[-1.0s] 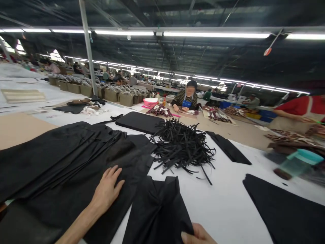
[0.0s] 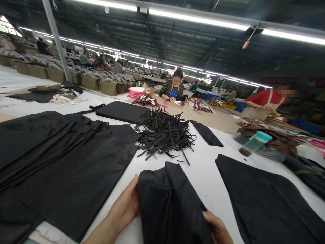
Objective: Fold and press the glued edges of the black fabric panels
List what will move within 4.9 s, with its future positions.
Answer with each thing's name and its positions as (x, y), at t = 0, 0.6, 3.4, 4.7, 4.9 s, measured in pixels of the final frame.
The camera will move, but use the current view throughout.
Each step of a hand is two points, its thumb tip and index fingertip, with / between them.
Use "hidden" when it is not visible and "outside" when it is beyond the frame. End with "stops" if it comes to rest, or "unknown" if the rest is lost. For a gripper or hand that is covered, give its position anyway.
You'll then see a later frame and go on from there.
black fabric panel with slit: (170, 209) (173, 216) (175, 224) stops
left hand: (141, 175)/(153, 177) (152, 190)/(155, 188) unknown
right hand: (199, 215)/(191, 211) (192, 203)/(192, 201) unknown

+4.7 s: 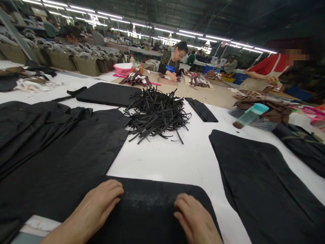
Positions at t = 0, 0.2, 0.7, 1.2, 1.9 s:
black fabric panel with slit: (147, 216) (147, 216) (152, 202) (158, 205) (158, 209)
left hand: (117, 199)/(123, 200) (128, 183)/(135, 181) (137, 180)/(136, 179) (117, 191)/(121, 181) (136, 193)/(143, 175)
right hand: (177, 216)/(172, 216) (166, 189)/(160, 181) (167, 176)/(168, 181) (175, 179)/(175, 182) (183, 190)/(188, 197)

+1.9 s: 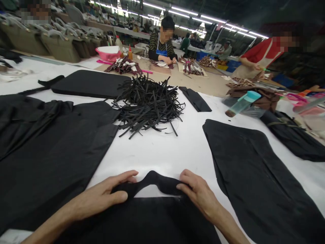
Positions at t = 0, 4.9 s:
black fabric panel with slit: (150, 217) (121, 193)
left hand: (127, 195)/(135, 174) (103, 166)/(112, 177)

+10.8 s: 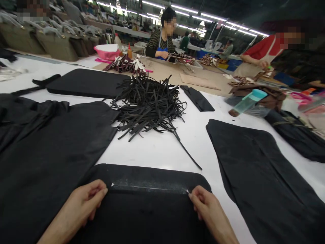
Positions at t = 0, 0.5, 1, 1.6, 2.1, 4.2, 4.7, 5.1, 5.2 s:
thin black strip: (187, 152) (187, 152) (187, 152) (187, 152) (187, 152) (190, 150) (186, 164) (158, 206) (158, 202)
left hand: (110, 189)/(104, 197) (106, 186)/(103, 196) (104, 188)/(102, 196) (95, 209)/(122, 192) (92, 211)/(119, 192) unknown

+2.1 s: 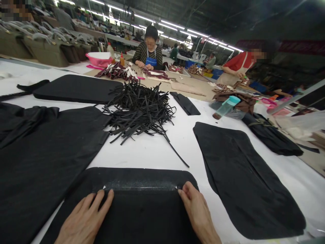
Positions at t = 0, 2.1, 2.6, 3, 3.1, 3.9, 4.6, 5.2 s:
thin black strip: (176, 152) (174, 149) (171, 161) (148, 195) (148, 191) (145, 181) stops
right hand: (182, 190)/(185, 198) (191, 170)/(186, 169) (186, 177)/(181, 180) unknown

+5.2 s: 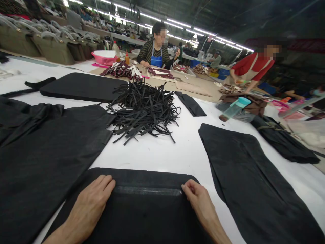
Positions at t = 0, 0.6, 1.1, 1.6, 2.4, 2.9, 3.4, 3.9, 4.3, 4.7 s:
black fabric panel with slit: (145, 211) (145, 211) (145, 211) (145, 211) (145, 211) (145, 211) (145, 211) (124, 219) (137, 227) (140, 231)
left hand: (100, 192)/(116, 185) (99, 200)/(124, 186) (91, 199)/(114, 183) (120, 199)/(139, 186) (104, 205)/(123, 186) (71, 202)/(96, 183) (131, 230)/(151, 220) (127, 228)/(151, 215) (130, 227)/(150, 215) (163, 207)/(170, 203)
right hand: (183, 185)/(188, 195) (185, 186)/(188, 194) (186, 186)/(186, 191) (157, 197)/(148, 186) (192, 201)/(176, 189) (193, 198)/(181, 190) (154, 179)/(149, 176) (164, 175)/(161, 182) (175, 183)/(166, 181) (165, 180)/(162, 184)

